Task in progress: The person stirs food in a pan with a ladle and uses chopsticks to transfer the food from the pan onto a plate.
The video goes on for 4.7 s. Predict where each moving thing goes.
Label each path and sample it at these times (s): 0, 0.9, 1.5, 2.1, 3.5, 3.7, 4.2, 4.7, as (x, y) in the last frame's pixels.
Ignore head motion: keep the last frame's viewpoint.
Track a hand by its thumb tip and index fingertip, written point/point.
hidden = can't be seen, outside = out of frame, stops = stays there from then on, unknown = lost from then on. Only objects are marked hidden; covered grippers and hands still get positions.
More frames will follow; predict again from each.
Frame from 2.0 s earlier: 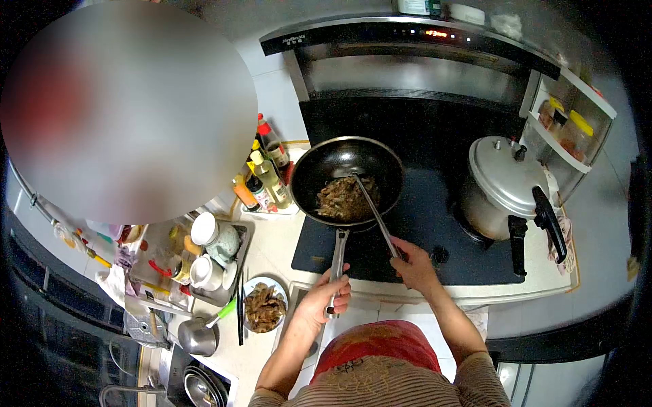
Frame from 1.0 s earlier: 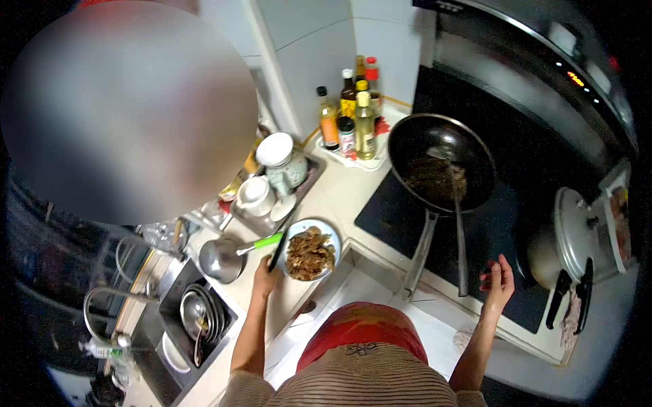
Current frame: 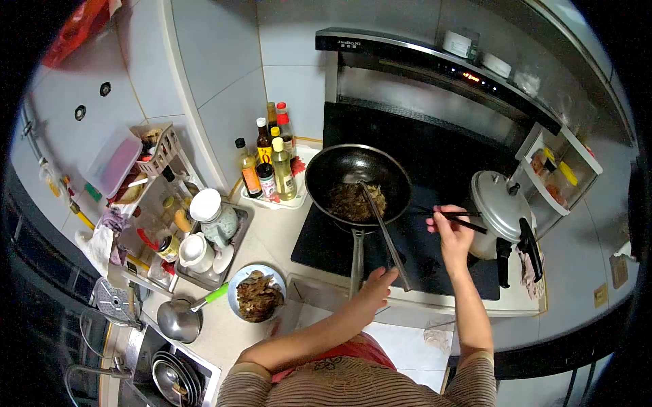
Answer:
long steel ladle: (383, 226) (312, 211) (301, 208) (296, 209) (329, 249) stops
pair of black chopsticks: (445, 216) (403, 196) (359, 182) (395, 179) (417, 200) (417, 199) (323, 216) (279, 229)
piece of fried fish: hidden hidden hidden (354, 175) (374, 190) (369, 188) (272, 241) (235, 264)
left hand: (394, 273)/(384, 272) (293, 237)/(296, 233) (268, 256)/(277, 247) (271, 252)/(277, 245) (251, 313)/(247, 311) (250, 321)/(248, 317) (253, 312)/(249, 304) (235, 312)/(235, 300)
right hand: (439, 214)/(440, 209) (403, 195)/(409, 197) (353, 175)/(356, 180) (408, 170)/(405, 171) (432, 193)/(431, 199) (430, 187)/(427, 189) (334, 197)/(335, 200) (278, 214)/(281, 215)

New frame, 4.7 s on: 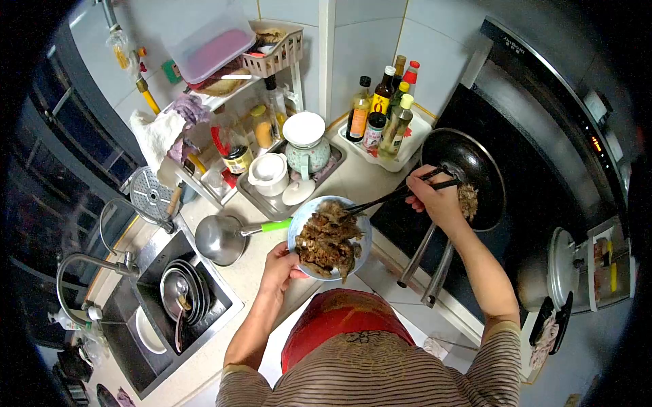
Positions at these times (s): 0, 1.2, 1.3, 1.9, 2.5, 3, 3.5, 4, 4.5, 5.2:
long steel ladle: (428, 236) (428, 236) (428, 236) (428, 236) (428, 236) (428, 236) (428, 236) (428, 236) (428, 236) (420, 196)
pair of black chopsticks: (397, 193) (414, 200) (410, 198) (379, 203) (395, 212) (397, 218) (517, 212) (499, 227) (493, 222) (479, 204)
pale blue plate of fried fish: (329, 238) (345, 229) (338, 231) (313, 238) (317, 245) (318, 248) (333, 235) (344, 223) (341, 217) (341, 217)
piece of fried fish: (333, 211) (361, 198) (353, 201) (316, 212) (320, 220) (323, 223) hidden hidden hidden hidden
left hand: (298, 258)/(301, 243) (312, 250)/(317, 234) (303, 253)/(307, 236) (281, 276)/(282, 254) (283, 280)/(284, 260) (286, 284)/(287, 262) (309, 259)/(310, 247) (325, 242)/(326, 230) (420, 259)/(416, 242) (399, 236)/(399, 218)
right hand: (409, 178)/(409, 180) (430, 186)/(428, 193) (427, 183)/(426, 189) (410, 179)/(408, 184) (424, 192)/(420, 196) (424, 197)/(418, 203) (521, 198)/(518, 199) (505, 224)/(503, 226) (490, 219)/(495, 220) (476, 201)/(481, 202)

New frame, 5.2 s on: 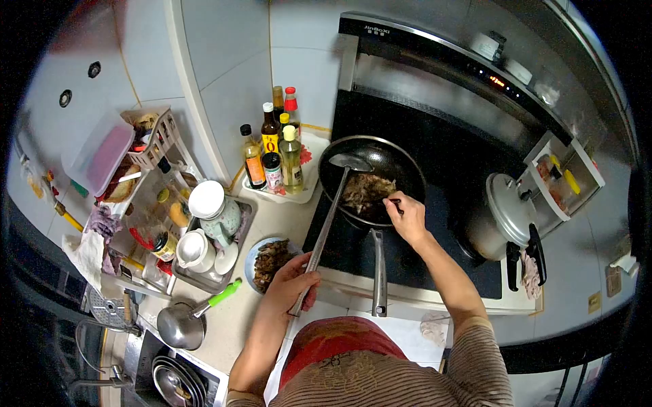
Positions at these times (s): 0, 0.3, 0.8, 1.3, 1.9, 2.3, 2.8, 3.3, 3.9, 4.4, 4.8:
pair of black chopsticks: (390, 202) (400, 193) (401, 191) (411, 188) (434, 191) (437, 200) (430, 194) (425, 200) (430, 201) (437, 208) (416, 220)
left hand: (317, 273)/(314, 254) (314, 273)/(310, 256) (315, 261)/(316, 250) (324, 260)/(321, 248) (304, 285)/(316, 283) (318, 292)/(325, 291) (318, 301)/(323, 298) (317, 300)/(322, 296) (317, 303)/(323, 301) (279, 268)/(286, 262) (396, 237)/(402, 237)
right hand: (386, 201)/(392, 199) (406, 192)/(410, 192) (401, 194)/(408, 197) (411, 186)/(417, 195) (443, 186)/(439, 192) (445, 192)/(446, 203) (431, 192)/(433, 201) (422, 197)/(424, 203) (437, 194)/(438, 202) (433, 207)/(435, 210) (411, 259)/(408, 244)

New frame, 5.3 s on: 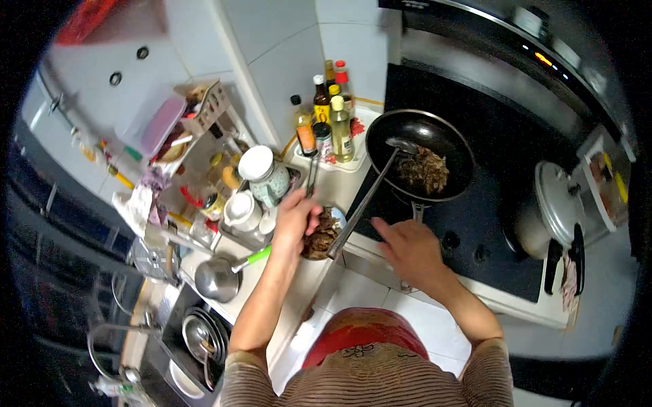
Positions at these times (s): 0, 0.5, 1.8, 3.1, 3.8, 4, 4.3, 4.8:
long steel ladle: (370, 195) (409, 183) (465, 206) (457, 200) (470, 203) (465, 203) (468, 200) (464, 209)
pair of black chopsticks: (311, 183) (287, 214) (291, 223) stops
left hand: (312, 199)/(316, 192) (293, 240)/(294, 224) (306, 237)/(303, 223) (394, 252)/(393, 255) stops
right hand: (380, 246)/(375, 221) (393, 231)/(395, 221) (481, 253)/(480, 236) (475, 267)/(477, 239) (480, 249)/(482, 231) (475, 267)/(478, 243) (472, 269)/(477, 242) (475, 250)/(476, 233)

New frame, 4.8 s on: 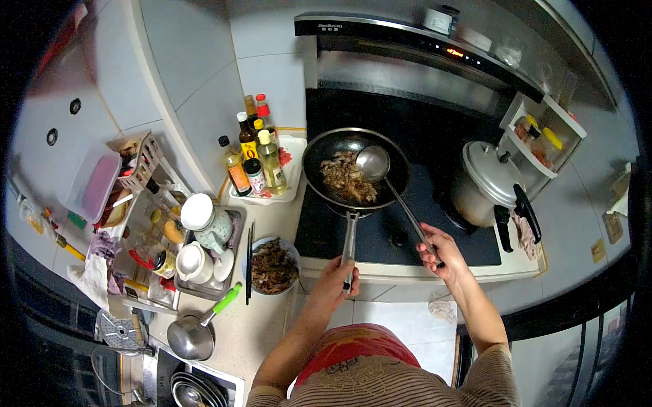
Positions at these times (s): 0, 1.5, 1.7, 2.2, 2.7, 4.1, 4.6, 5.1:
long steel ladle: (404, 207) (405, 198) (401, 189) (414, 199) (398, 188) (410, 223) (394, 202) (417, 186)
left hand: (352, 260)/(354, 266) (350, 261)/(352, 266) (351, 261)/(353, 266) (350, 261)/(351, 267) (349, 261)/(351, 267) (359, 268)/(359, 271) (365, 268)/(364, 272) (369, 265)/(367, 252)
right hand: (427, 238)/(423, 223) (436, 246)/(431, 221) (433, 243)/(429, 216) (457, 250)/(448, 225) (431, 225)/(425, 205) (471, 277)/(458, 253) (435, 249)/(429, 225) (443, 236)/(439, 213)

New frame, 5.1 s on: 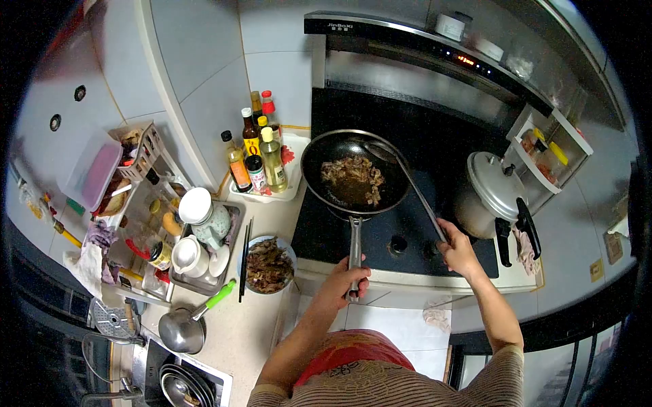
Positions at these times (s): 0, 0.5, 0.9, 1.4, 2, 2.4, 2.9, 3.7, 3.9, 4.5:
long steel ladle: (419, 194) (406, 208) (417, 199) (406, 187) (384, 194) (406, 193) (376, 210) stops
pair of black chopsticks: (244, 260) (244, 260) (244, 260) (244, 260) (244, 260) (244, 260) (244, 260) (242, 259) (242, 261) (271, 248)
left hand: (365, 271)/(364, 258) (366, 271)/(363, 257) (363, 272)/(362, 259) (364, 271)/(364, 258) (359, 270)/(356, 257) (362, 270)/(360, 258) (296, 279)/(287, 271) (242, 289)/(242, 285) (243, 294)/(244, 292) (274, 302)/(275, 290)
right hand: (441, 247)/(439, 223) (448, 266)/(439, 240) (439, 256)/(438, 232) (421, 235)/(421, 213) (409, 238)/(402, 210) (438, 243)/(432, 217) (389, 257)/(391, 232) (417, 279)/(418, 269) (419, 279)/(421, 271) (412, 283)/(412, 273)

